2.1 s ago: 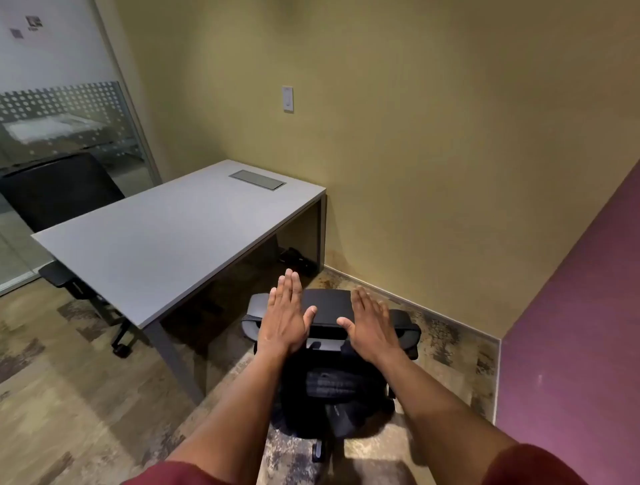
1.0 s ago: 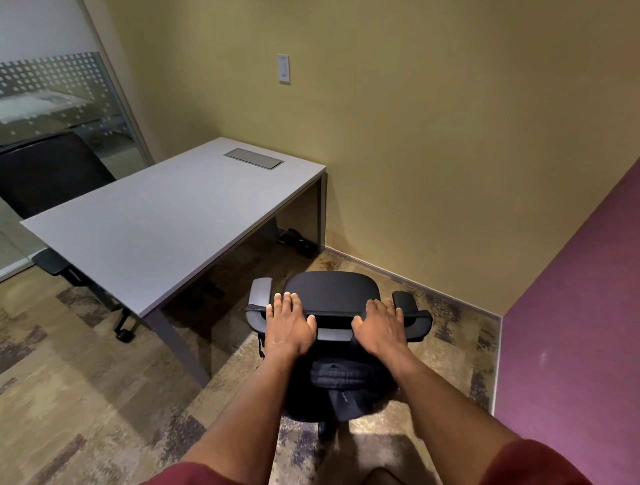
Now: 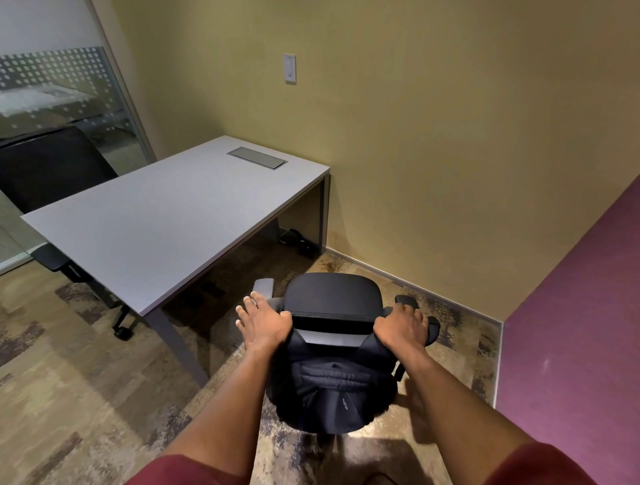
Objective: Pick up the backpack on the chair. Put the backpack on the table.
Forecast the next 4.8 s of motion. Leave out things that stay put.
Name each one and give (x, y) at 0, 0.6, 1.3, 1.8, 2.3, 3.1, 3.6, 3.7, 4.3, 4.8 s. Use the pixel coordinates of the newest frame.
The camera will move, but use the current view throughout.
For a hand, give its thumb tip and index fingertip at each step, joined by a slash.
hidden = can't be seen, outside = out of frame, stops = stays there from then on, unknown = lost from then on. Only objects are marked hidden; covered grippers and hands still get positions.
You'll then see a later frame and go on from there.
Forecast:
black backpack with blue stripe: (332, 382) (333, 382) (341, 385) (347, 395) (395, 435) (498, 415) (546, 392) (551, 377) (535, 311) (497, 255)
left hand: (283, 311)/(250, 294) (266, 316)/(241, 313) (265, 327)/(229, 319) (266, 350)/(240, 344) (335, 361)/(321, 364) (473, 353)/(495, 338) (535, 302)/(551, 291) (545, 291)/(551, 281) (533, 232)/(529, 224) (491, 194)/(494, 189)
right hand: (384, 322)/(398, 314) (388, 318)/(411, 314) (420, 324)/(437, 319) (432, 339)/(451, 339) (460, 339)/(472, 333) (568, 287)/(579, 282) (602, 326)/(603, 316) (606, 311)/(606, 302) (583, 250)/(585, 241) (524, 215)/(539, 207)

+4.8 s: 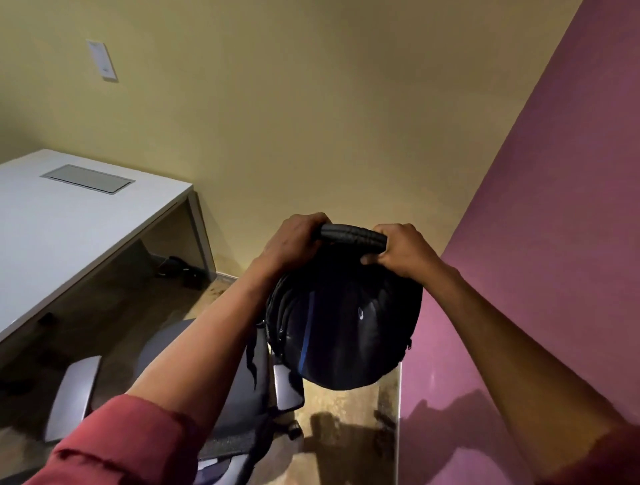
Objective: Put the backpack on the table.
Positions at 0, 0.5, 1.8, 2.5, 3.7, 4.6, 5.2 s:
black backpack with blue stripe: (343, 310) (336, 251) (307, 182) (274, 168) (217, 137) (145, 104) (125, 105)
left hand: (320, 237)/(326, 228) (313, 200)/(318, 194) (279, 147)/(281, 140) (244, 136)/(247, 128) (194, 116)/(177, 109) (118, 82)/(121, 83) (124, 80)/(112, 75)
right hand: (360, 262)/(374, 251) (348, 215)/(356, 204) (305, 152)/(308, 144) (272, 139)/(275, 132) (201, 106)/(195, 105) (104, 53)/(114, 63) (99, 73)/(98, 68)

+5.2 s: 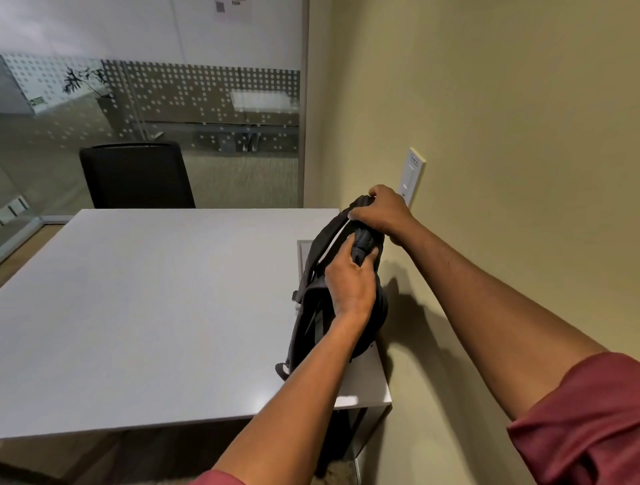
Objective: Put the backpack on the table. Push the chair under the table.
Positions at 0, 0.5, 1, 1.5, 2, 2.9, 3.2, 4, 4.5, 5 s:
black backpack with blue stripe: (338, 290) (359, 287) (364, 297) (361, 297) (365, 296) (356, 298) stops
left hand: (376, 247)/(365, 231) (417, 284)/(390, 254) (316, 323)/(321, 314) (298, 301)/(301, 279) (337, 322)/(325, 317) (284, 408)/(272, 379) outside/(240, 445) outside outside unknown
right hand: (353, 215)/(368, 202) (393, 232)/(393, 217) (395, 235)/(391, 221) (394, 235)/(390, 221) (390, 238)/(388, 223) (364, 336)/(373, 301) (365, 439)/(374, 387) outside outside unknown

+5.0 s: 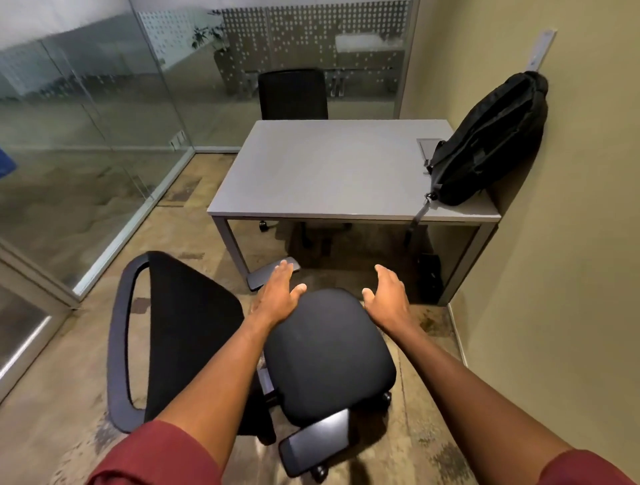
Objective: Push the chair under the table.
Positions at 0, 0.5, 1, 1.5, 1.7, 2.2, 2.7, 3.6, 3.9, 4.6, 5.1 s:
black office chair with armrests: (285, 365) (285, 365) (229, 360) (195, 355) (195, 354) (209, 341) (258, 324) (335, 298) (342, 281) (344, 232) (340, 209)
left hand: (302, 285)/(289, 264) (247, 291)/(246, 283) (159, 284)/(167, 269) (152, 291)/(162, 273) (152, 288)/(163, 271) (160, 287)/(176, 272) (204, 284)/(219, 271) (297, 287)/(300, 268) (311, 262)/(309, 261) (316, 214)/(314, 221) (312, 190)/(312, 198)
right hand: (363, 290)/(377, 267) (304, 309)/(321, 288) (151, 318)/(188, 309) (100, 338)/(164, 303) (103, 338)/(164, 302) (133, 340)/(182, 299) (214, 346)/(241, 300) (358, 298)/(370, 280) (366, 273)/(379, 261) (367, 217)/(377, 212) (360, 193)/(370, 190)

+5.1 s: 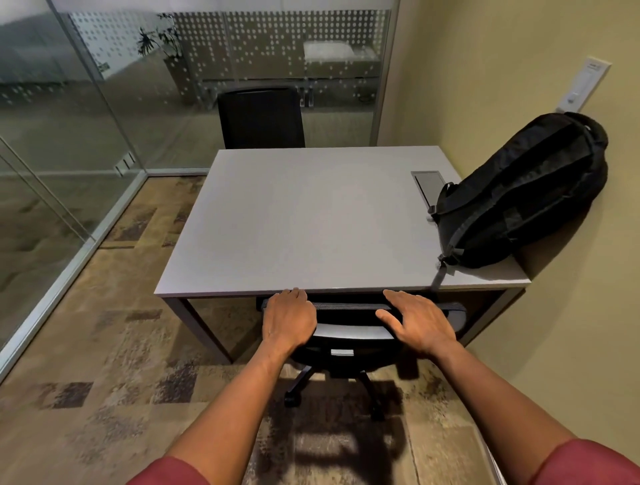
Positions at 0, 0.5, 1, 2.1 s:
black office chair with armrests: (347, 328) (346, 305) (344, 292) (347, 295)
left hand: (304, 300)/(302, 305) (302, 281)/(301, 293) (296, 269)/(297, 280) (311, 269)/(306, 254)
right hand: (379, 309)/(386, 289) (374, 285)/(379, 271) (366, 273)/(370, 264) (369, 270)/(378, 259)

